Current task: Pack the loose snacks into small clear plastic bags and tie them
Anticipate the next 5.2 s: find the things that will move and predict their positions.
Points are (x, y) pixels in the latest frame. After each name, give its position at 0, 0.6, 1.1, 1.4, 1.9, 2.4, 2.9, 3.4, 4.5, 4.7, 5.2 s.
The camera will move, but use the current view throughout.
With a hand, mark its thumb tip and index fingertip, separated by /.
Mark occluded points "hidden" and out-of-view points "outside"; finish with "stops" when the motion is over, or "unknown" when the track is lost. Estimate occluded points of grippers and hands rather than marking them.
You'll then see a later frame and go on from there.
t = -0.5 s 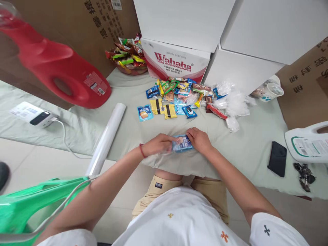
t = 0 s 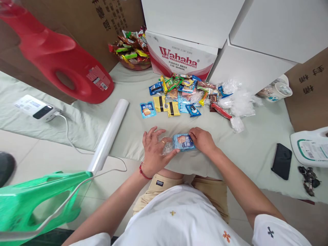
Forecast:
light blue cracker packet bundle: (184, 141) (186, 143) (189, 143) (184, 143) (194, 143) (186, 143) (187, 143) (190, 146) (300, 119) (312, 77) (299, 79)
clear plastic bag: (179, 143) (185, 143) (191, 143) (191, 144) (197, 143) (187, 143) (187, 143) (190, 146) (300, 119) (312, 77) (299, 79)
left hand: (177, 146)/(171, 143) (163, 138)/(163, 137) (169, 140)/(165, 142) (171, 136)/(167, 139) (187, 142)/(190, 141) (190, 143)/(190, 140) (180, 140)/(185, 133) (191, 156)/(192, 136) (188, 149)/(186, 147) (188, 151)/(187, 149) (191, 155)/(190, 155)
right hand: (190, 132)/(190, 134) (206, 137)/(203, 136) (214, 137)/(213, 133) (184, 145)/(180, 140) (203, 140)/(206, 135) (194, 138)/(193, 140) (187, 150)/(187, 139) (200, 154)/(191, 143) (304, 113)/(305, 123) (318, 91)/(310, 100) (241, 129)/(240, 130)

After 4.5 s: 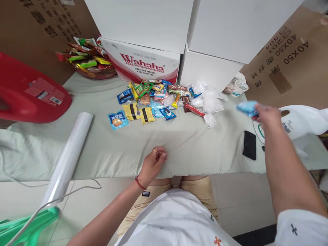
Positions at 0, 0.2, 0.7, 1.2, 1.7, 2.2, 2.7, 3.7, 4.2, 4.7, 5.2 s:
light blue cracker packet bundle: (248, 108) (250, 74) (242, 76) stops
clear plastic bag: (248, 108) (250, 74) (242, 76) stops
clear plastic bag: (210, 120) (210, 120) (214, 119) (188, 147) (174, 146) (178, 148) (182, 161) (181, 153) (182, 152) (179, 153) (177, 146)
folded clear plastic bag: hidden hidden (214, 117) (192, 145) (207, 117) stops
left hand: (166, 152)/(165, 151) (167, 154)/(166, 152) (170, 157)/(169, 157) (184, 149)/(179, 151) (171, 147)/(171, 147) (179, 152)/(177, 153) (179, 150)/(177, 151) (178, 151)/(174, 158) (181, 154)/(173, 152) (174, 148)/(174, 154) (162, 146)/(158, 151)
right hand: (255, 102)/(257, 110) (261, 84)/(257, 92) (212, 124)/(213, 125) (195, 150)/(196, 150) (207, 133)/(207, 130) (181, 148)/(183, 148) (189, 151)/(190, 153) (187, 154)/(186, 155) (188, 149)/(189, 150) (178, 160)/(182, 153) (191, 151)/(192, 151)

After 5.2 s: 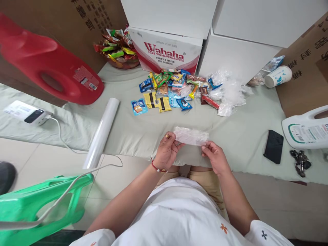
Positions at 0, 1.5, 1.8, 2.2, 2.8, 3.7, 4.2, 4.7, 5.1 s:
clear plastic bag: (191, 137) (197, 138) (196, 137) (195, 137) (199, 138) (191, 146) (195, 143) (190, 145) (188, 145)
left hand: (177, 134)/(173, 139) (192, 148)/(193, 150) (192, 146)/(191, 150) (193, 149)/(191, 152) (183, 139)/(182, 148) (185, 142)/(181, 151) (188, 149)/(187, 155) unknown
right hand: (205, 143)/(206, 143) (205, 143)/(203, 144) (196, 149)/(197, 151) (196, 148)/(195, 151) (201, 150)/(199, 153) (200, 155)/(199, 159) (201, 144)/(202, 136) (201, 145)/(200, 145) (192, 161)/(195, 149)

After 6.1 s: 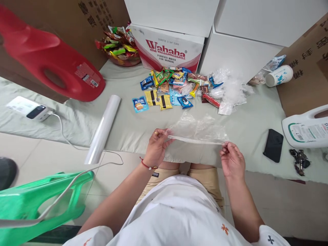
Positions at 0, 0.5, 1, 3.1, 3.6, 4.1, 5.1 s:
clear plastic bag: (198, 130) (196, 140) (186, 137) (195, 140) (191, 144) (186, 146) (185, 143)
left hand: (170, 133)/(165, 135) (171, 134)/(166, 136) (158, 128)/(151, 128) (191, 135)/(186, 143) (188, 144)/(185, 150) (158, 142)/(161, 147) (159, 122)/(158, 129)
right hand: (226, 144)/(225, 145) (210, 130)/(213, 119) (209, 135)/(208, 137) (213, 144)/(211, 146) (206, 140)/(205, 128) (199, 128)/(200, 133) (212, 133)/(213, 137)

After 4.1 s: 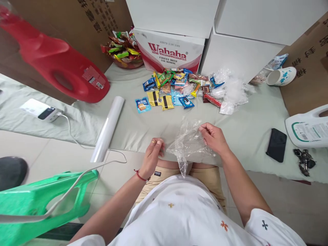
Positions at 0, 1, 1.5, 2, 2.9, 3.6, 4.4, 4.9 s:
clear plastic bag: (188, 145) (187, 142) (191, 140) (188, 140) (190, 136) (187, 137) stops
light blue snack packet: (177, 100) (177, 100) (177, 100) (177, 100) (177, 100) (184, 105) (177, 102) (173, 99)
dark blue snack packet: (186, 103) (186, 103) (186, 103) (186, 103) (186, 103) (193, 111) (197, 110) (197, 110)
left hand: (160, 141)/(163, 146) (161, 122)/(160, 129) (180, 156)/(180, 154) (165, 149)/(172, 147) (175, 135)/(177, 124) (177, 138)/(178, 126) stops
right hand: (201, 128)/(201, 133) (213, 133)/(215, 137) (214, 132)/(216, 135) (212, 135)/(213, 139) (225, 154)/(225, 150) (188, 106)/(188, 100) (177, 103)/(170, 93) (177, 99)/(174, 96)

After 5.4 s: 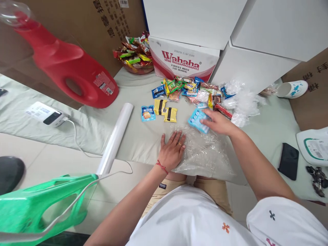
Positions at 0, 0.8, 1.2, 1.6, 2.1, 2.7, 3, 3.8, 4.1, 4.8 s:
clear plastic bag: (204, 152) (204, 152) (204, 152) (204, 152) (204, 152) (204, 152) (204, 152) (204, 152) (204, 152) (201, 145)
light blue snack packet: (199, 120) (201, 146) stops
light blue snack packet: (202, 106) (201, 104) (215, 121) (201, 145) (202, 145) stops
light blue cracker packet: (148, 113) (148, 113) (148, 113) (148, 113) (146, 113) hidden hidden (202, 142) (200, 144) (205, 145)
left hand: (183, 146)/(187, 135) (184, 146)/(187, 136) (184, 146)/(187, 136) (184, 146)/(188, 136) (183, 147)/(185, 142) (182, 148)/(185, 137) (184, 147)/(185, 140) (184, 146)/(186, 134) (180, 146)/(182, 133) (175, 147)/(173, 151)
right hand: (200, 120)/(198, 119) (203, 103)/(208, 100) (217, 118)/(217, 120) (202, 137)/(201, 137) (142, 121)/(146, 111) unknown

